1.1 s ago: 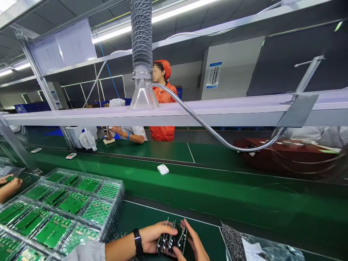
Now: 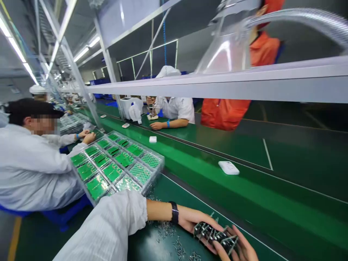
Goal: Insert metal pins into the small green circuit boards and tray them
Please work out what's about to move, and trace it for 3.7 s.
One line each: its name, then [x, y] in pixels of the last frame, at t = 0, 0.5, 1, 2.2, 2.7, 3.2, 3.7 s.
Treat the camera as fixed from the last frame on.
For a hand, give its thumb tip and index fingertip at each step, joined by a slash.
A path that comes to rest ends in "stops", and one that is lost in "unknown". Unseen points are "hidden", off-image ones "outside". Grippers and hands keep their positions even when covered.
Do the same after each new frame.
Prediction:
bunch of small green circuit boards: [216, 236] [214, 236] [208, 232] [209, 224] [209, 230] stops
left hand: [229, 233]/[227, 237] [229, 234]/[223, 238] [223, 229]/[219, 233] [212, 220]/[216, 221] [218, 220]/[216, 222] [222, 218]/[217, 222] [226, 223]/[220, 222]

